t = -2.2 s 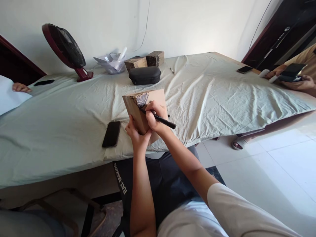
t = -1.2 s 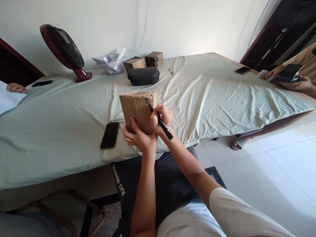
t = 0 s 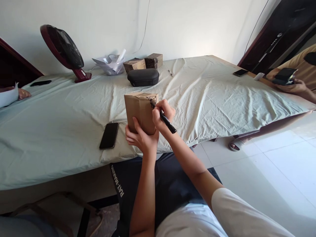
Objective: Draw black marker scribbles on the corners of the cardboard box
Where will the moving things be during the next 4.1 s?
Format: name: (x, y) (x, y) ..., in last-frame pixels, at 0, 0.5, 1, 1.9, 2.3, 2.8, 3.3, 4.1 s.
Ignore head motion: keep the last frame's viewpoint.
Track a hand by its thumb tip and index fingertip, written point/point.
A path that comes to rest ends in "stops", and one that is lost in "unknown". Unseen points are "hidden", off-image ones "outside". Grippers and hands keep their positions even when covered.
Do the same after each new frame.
black marker pen: (164, 118) (164, 120) (160, 126) (164, 111) (166, 104) (165, 106) (164, 99) (162, 94)
left hand: (157, 125)/(133, 119) (154, 128)/(132, 123) (152, 129)/(131, 126) (152, 131)/(131, 128) stops
right hand: (156, 108)/(156, 111) (152, 112)/(154, 114) (149, 117)/(149, 121) (148, 110)/(153, 113) (150, 105)/(155, 108) (147, 101)/(155, 108) (149, 101)/(155, 106) (148, 101)/(155, 103)

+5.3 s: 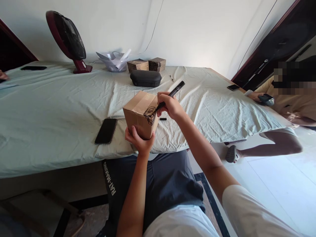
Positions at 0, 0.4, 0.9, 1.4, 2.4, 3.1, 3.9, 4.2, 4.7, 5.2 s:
cardboard box with scribbled corners: (141, 114) (140, 114) (139, 113) (134, 113) (134, 112) (134, 111) (131, 112) stops
black marker pen: (170, 96) (171, 99) (172, 104) (163, 116) (163, 123) (180, 125) (175, 122) (173, 121) stops
left hand: (153, 132)/(132, 125) (153, 131)/(130, 126) (153, 131)/(129, 126) (151, 131)/(125, 126) (150, 129)/(125, 125) (146, 129)/(121, 121) (136, 131)/(117, 120) (136, 131)/(117, 121) stops
right hand: (157, 101)/(162, 102) (157, 101)/(163, 103) (157, 99)/(161, 106) (152, 110)/(155, 115) (150, 115)/(153, 120) (169, 122)/(171, 121) (173, 123)/(168, 120) (165, 121)/(161, 117) (165, 119)/(162, 117) (166, 121)/(164, 118)

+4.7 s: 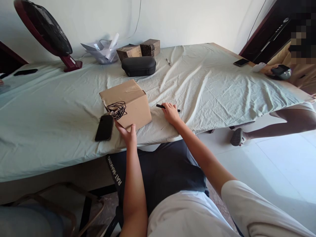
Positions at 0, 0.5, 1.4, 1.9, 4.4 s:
cardboard box with scribbled corners: (126, 105) (125, 105) (126, 104) (125, 104) (137, 116)
small black marker cap: (159, 105) (162, 108) (166, 111) stops
black smartphone: (104, 128) (104, 128) (107, 125) (97, 133) hidden
left hand: (133, 126)/(114, 117) (131, 125)/(113, 117) (116, 125)/(103, 122) (101, 130)/(94, 129) (122, 127)/(110, 109)
right hand: (163, 108)/(161, 107) (164, 111)/(162, 108) (155, 110)/(159, 101) (134, 114)/(136, 93) unknown

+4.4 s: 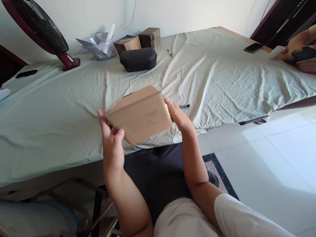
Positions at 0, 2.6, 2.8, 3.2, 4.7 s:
cardboard box with scribbled corners: (139, 115) (139, 111) (131, 113) (134, 112) (139, 109)
black marker pen: (183, 107) (183, 107) (183, 107) (176, 108) (154, 102)
left hand: (123, 129)/(109, 110) (140, 128)/(117, 105) (133, 126)/(106, 107) (137, 125)/(112, 105) (145, 121)/(119, 109)

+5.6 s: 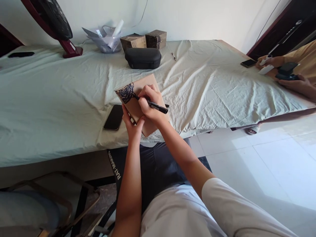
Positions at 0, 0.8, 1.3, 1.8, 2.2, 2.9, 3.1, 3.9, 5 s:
cardboard box with scribbled corners: (141, 104) (143, 103) (132, 101) (133, 101) (132, 101) (133, 102) (132, 102) (134, 103) (131, 103)
black marker pen: (151, 104) (154, 109) (181, 101) (179, 100) (182, 92) hidden (172, 72) (173, 70) (176, 63)
left hand: (145, 117)/(122, 103) (146, 116)/(123, 104) (152, 113)/(124, 103) (155, 112)/(128, 103) (154, 116)/(129, 106) (152, 122)/(128, 113) (151, 122)/(128, 114) (151, 123)/(128, 116) (149, 124)/(124, 116)
right hand: (139, 98)/(140, 101) (137, 105)/(140, 108) (153, 103)/(153, 105) (152, 101)/(153, 104) (149, 99)/(151, 102) (147, 89)/(157, 93) (148, 89)/(159, 93) (155, 80)/(164, 86) (150, 81)/(162, 83)

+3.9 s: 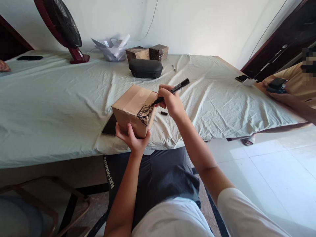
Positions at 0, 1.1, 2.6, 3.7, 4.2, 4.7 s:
cardboard box with scribbled corners: (134, 110) (131, 110) (128, 110) (128, 108) stops
black marker pen: (171, 92) (167, 89) (164, 109) (176, 118) stops
left hand: (150, 131)/(128, 123) (148, 131)/(124, 122) (145, 131)/(118, 122) (140, 130)/(112, 120) unknown
right hand: (156, 92)/(164, 97) (151, 92)/(162, 94) (150, 102)/(155, 108) (173, 117)/(169, 111) (174, 118)/(174, 114) (174, 118)/(171, 115)

